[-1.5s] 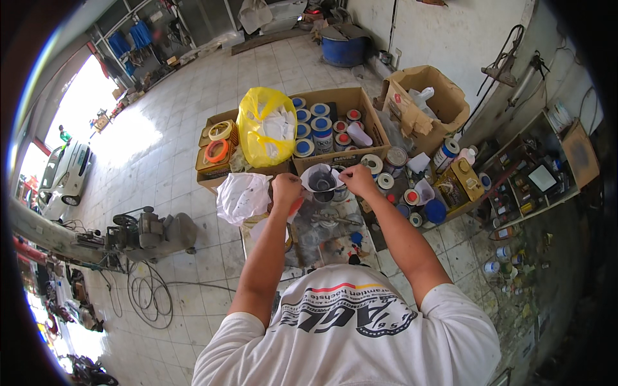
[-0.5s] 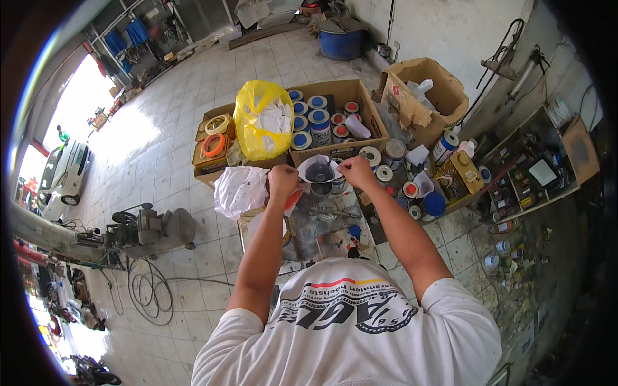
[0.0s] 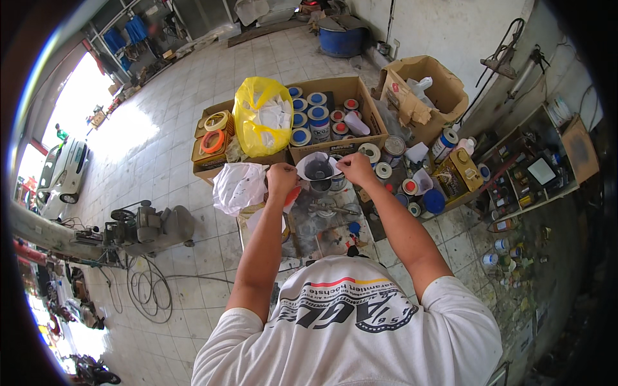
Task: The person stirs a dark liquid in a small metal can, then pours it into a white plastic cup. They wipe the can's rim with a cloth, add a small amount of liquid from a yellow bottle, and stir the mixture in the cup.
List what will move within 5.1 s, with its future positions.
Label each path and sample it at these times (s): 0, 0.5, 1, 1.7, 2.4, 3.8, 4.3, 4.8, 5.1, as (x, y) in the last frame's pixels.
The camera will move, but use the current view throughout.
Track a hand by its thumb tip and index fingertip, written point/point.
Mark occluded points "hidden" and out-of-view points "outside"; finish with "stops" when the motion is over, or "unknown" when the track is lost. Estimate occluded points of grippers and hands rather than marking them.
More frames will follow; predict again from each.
white cone paint strainer: (318, 167) (317, 167) (318, 168) (319, 169) (321, 173) (322, 164) (331, 166) stops
metal spray gun with paint cup: (323, 201) (323, 201) (323, 201) (323, 201) (323, 201) (319, 198) (308, 222) (302, 250) (281, 290)
round gray spray cup lid: hidden hidden hidden hidden hidden hidden (351, 212) (333, 213) (319, 214)
left hand: (294, 168)/(295, 171) (293, 169)/(296, 171) (295, 170)/(296, 171) (295, 170)/(296, 172) (301, 173)/(300, 180) (318, 201)/(316, 202) (310, 230)/(306, 230) (309, 258)/(298, 256) (292, 292)/(281, 289)
right hand: (336, 165)/(338, 163) (338, 165)/(340, 166) (338, 165)/(339, 167) (338, 167)/(338, 169) (340, 170)/(341, 173) (340, 158)/(338, 162) (340, 174)/(342, 170) (344, 216)/(340, 208) (323, 225)/(311, 206)

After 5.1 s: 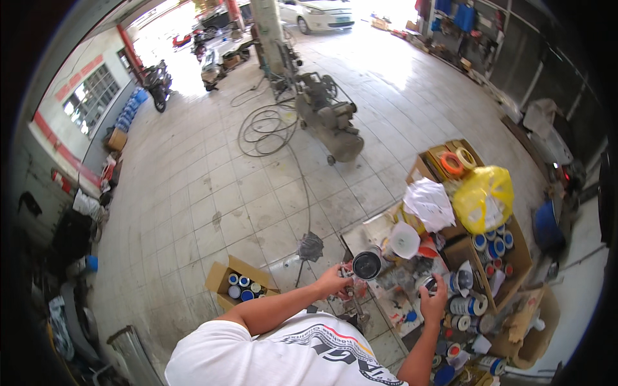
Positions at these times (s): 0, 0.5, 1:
metal spray gun with paint cup: (358, 274) (269, 240) (237, 212)
round gray spray cup lid: (430, 285) (277, 232) (230, 190)
left hand: (353, 282)/(349, 271) (276, 253)/(275, 246) (243, 217)/(241, 215)
right hand: (421, 292)/(434, 275) (282, 247)/(284, 234) (238, 203)/(229, 186)

